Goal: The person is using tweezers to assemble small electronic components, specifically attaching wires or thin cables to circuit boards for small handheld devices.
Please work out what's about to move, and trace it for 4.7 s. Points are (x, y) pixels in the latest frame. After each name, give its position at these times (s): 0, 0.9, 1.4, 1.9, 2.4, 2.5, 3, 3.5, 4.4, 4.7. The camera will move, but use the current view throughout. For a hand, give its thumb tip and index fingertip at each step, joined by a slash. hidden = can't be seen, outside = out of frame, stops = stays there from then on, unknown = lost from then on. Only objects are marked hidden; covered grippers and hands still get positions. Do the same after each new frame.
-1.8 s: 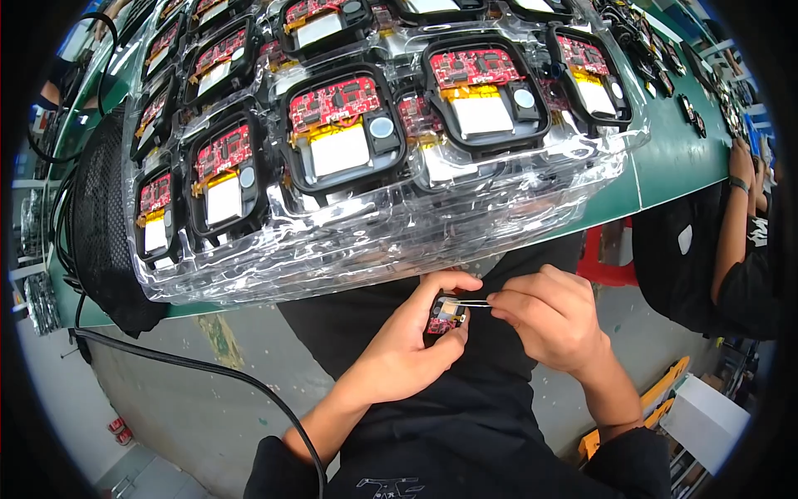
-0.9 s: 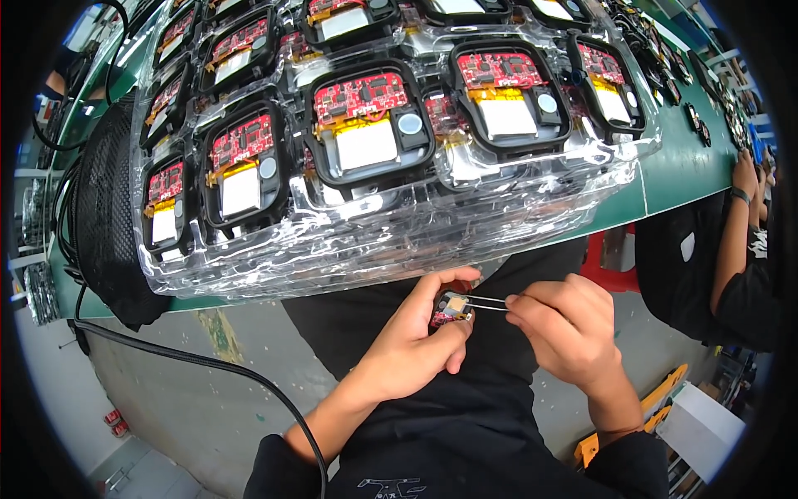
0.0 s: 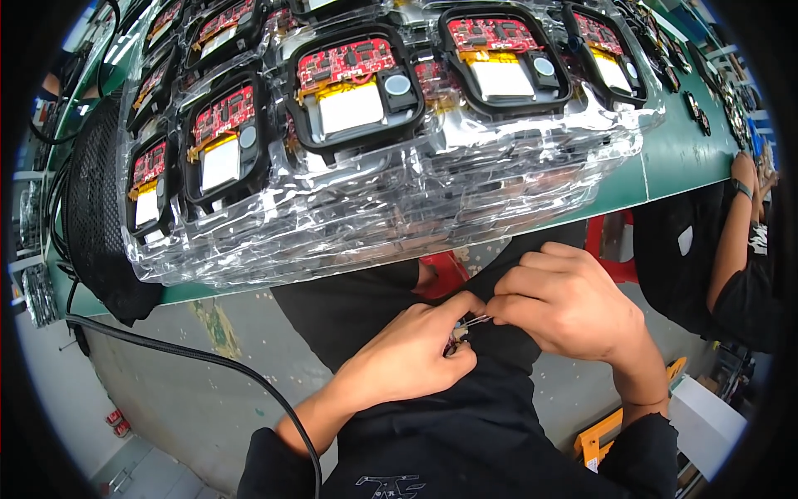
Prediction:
metal tweezers: (480, 319) (502, 316) (481, 320) (480, 326) (485, 330) (496, 322) (477, 325) (476, 325) (462, 321) (457, 320)
small black device with red circuit board: (458, 336) (469, 324) (456, 331) (460, 338) (461, 334) (455, 329) (450, 332) (450, 334) (429, 296) (430, 290)
left hand: (462, 347)/(475, 316) (475, 340)/(488, 301) (464, 343)/(476, 305) (466, 351)/(476, 312) (467, 347)/(477, 310) (462, 345)/(474, 306) (456, 349)/(471, 304) (457, 350)/(474, 304) (424, 295)/(449, 268) (430, 296)/(446, 256)
right hand: (516, 321)/(500, 307) (520, 322)/(540, 308) (518, 322)/(524, 317) (511, 323)/(522, 316) (516, 329)/(530, 321) (520, 323)/(540, 314) (496, 329)/(513, 316) (506, 325)/(516, 319) (495, 266)/(494, 244) (447, 333)/(454, 306)

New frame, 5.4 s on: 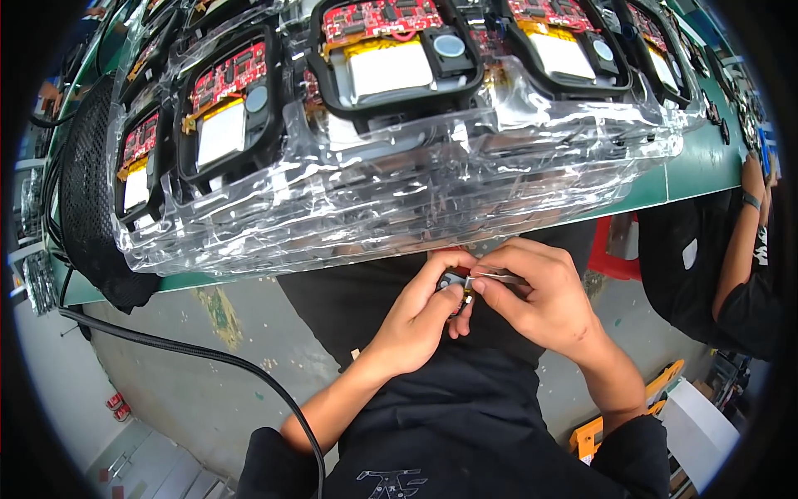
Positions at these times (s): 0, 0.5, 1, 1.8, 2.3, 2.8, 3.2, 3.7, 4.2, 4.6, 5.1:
metal tweezers: (496, 277) (497, 285) (491, 290) (508, 323) (655, 92) (660, 4) (595, 322) (537, 281) (504, 277) (500, 279) (493, 289)
small black device with red circuit board: (454, 289) (454, 289) (456, 289) (482, 333) (574, 208) (623, 102) hidden hidden hidden hidden hidden
small black device with red circuit board: hidden hidden hidden hidden hidden hidden (553, 342) (494, 273) (468, 282) (474, 291) (471, 308)
left hand: (454, 291)/(472, 263) (451, 314)/(472, 247) (455, 308)/(473, 246) (486, 356)/(481, 245) (525, 394)/(537, 287) (525, 381)/(537, 294) (516, 323)/(531, 282) (494, 287)/(502, 255) (479, 291)/(478, 249) (481, 301)/(492, 259) (473, 320)/(489, 276)
right hand: (483, 286)/(479, 266) (489, 288)/(480, 278) (482, 290)/(472, 287) (506, 322)/(508, 306) (628, 69)/(636, 55) (666, 15)/(671, 11) (567, 338)/(573, 312) (519, 290)/(519, 263) (522, 294)/(525, 274) (536, 291)/(527, 270) (529, 294)/(527, 286)

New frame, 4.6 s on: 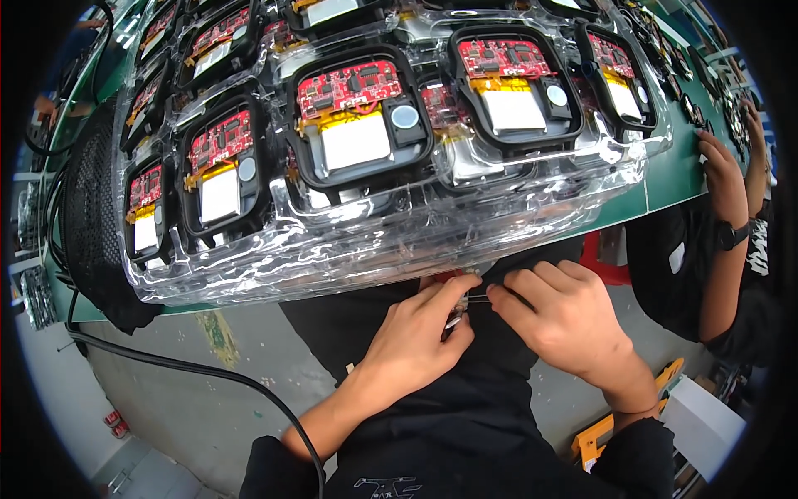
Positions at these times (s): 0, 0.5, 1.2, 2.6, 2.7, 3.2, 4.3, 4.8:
metal tweezers: (481, 298) (475, 308) (472, 304) (476, 318) (479, 316) (479, 308) stops
small black device with red circuit board: (458, 311) (455, 326) (449, 321) (450, 328) (450, 328) (444, 300) stops
left hand: (465, 319)/(474, 279) (458, 337)/(472, 295) (451, 331)/(463, 286) (453, 343)/(469, 293) (455, 342)/(470, 291) (454, 313)/(447, 266) (456, 312)/(442, 272) (456, 310)/(439, 270)
right hand: (517, 309)/(507, 289) (510, 312)/(508, 304) (507, 308)/(503, 298) (491, 325)/(491, 313) (491, 326)/(492, 313) (488, 321)/(496, 305) (484, 321)/(494, 307) (484, 317)/(494, 304)

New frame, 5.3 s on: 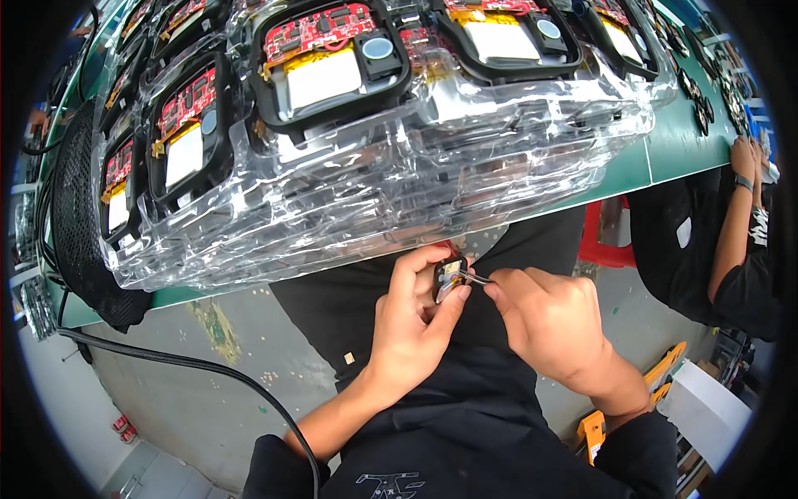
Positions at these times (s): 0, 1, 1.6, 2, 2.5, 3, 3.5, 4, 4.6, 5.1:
metal tweezers: (481, 279) (506, 252) (482, 276) (492, 288) (484, 287) (478, 275) (646, 220) (637, 46) (656, 219) (533, 272)
small black device with red circuit board: (450, 277) (448, 276) (452, 290) (452, 292) (457, 291) (457, 291) (599, 85) (599, 85) (599, 85) hidden
small black device with red circuit board: hidden hidden hidden hidden hidden hidden hidden hidden (624, 248) (481, 296)
left hand: (463, 293)/(444, 252) (460, 288)/(441, 248) (463, 302)/(459, 253) (453, 290)/(456, 257) (456, 297)/(463, 256) (453, 302)/(427, 231) (492, 360)/(487, 250) (502, 381)/(530, 301) (507, 345)/(525, 292) (493, 312)/(494, 257)
right hand: (493, 291)/(509, 288) (513, 278)/(513, 272) (471, 292)/(471, 271) (486, 299)/(481, 281) (481, 291)/(474, 276) (475, 294)/(479, 274) (622, 229)/(638, 211) (630, 49)/(642, 39) (644, 224)/(633, 208) (521, 293)/(538, 266)

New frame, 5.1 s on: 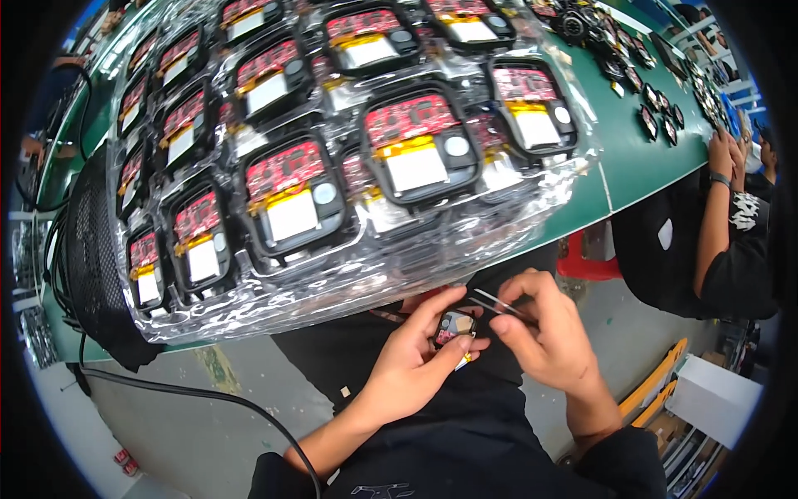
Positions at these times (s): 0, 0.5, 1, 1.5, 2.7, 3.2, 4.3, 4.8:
metal tweezers: (499, 306) (474, 315) (472, 322) (470, 317) (464, 324) (479, 320) (497, 275) (443, 337)
small black device with red circuit board: (455, 329) (445, 324) (445, 327) (444, 329) (438, 333) (445, 323) (437, 306) (435, 303)
left hand: (467, 343)/(466, 293) (455, 342)/(451, 284) (454, 346)/(454, 284) (454, 347)/(448, 284) (451, 351)/(448, 291) (447, 343)/(445, 306) (417, 306)/(431, 283) (424, 311)/(425, 284)
right hand: (489, 325)/(503, 300) (489, 328)/(495, 310) (486, 332)/(490, 317) (486, 326)/(491, 314) (488, 329)/(488, 320) (501, 323)/(501, 318) (494, 282)/(502, 269) (453, 333)/(440, 316)

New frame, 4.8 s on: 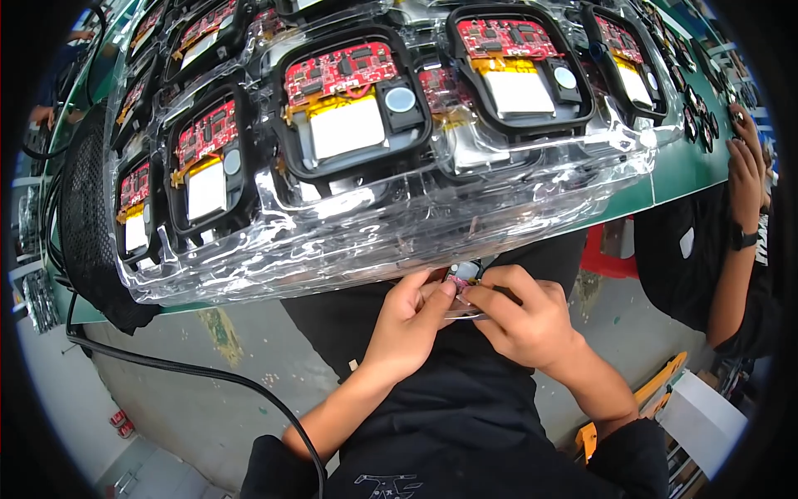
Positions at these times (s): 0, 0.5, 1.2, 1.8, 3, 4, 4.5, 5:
metal tweezers: (469, 316) (506, 276) (497, 284) (495, 283) (642, 114) (544, 334) (544, 318) (641, 94)
small black device with red circuit board: (463, 278) (466, 287) (461, 284) (460, 282) (611, 100) (525, 303) (507, 318) (581, 57)
left hand: (450, 286)/(452, 258) (458, 292)/(461, 258) (457, 296)/(457, 261) (460, 294)/(458, 257) (535, 358)/(539, 299) (499, 324)/(510, 270) (488, 321)/(494, 281) (487, 319)/(501, 297)
right hand: (479, 313)/(468, 292) (493, 282)/(489, 259) (476, 287)/(481, 275) (478, 285)/(479, 268) (633, 122)/(642, 109) (492, 342)/(539, 310) (512, 318)/(524, 290) (625, 88)/(637, 78)

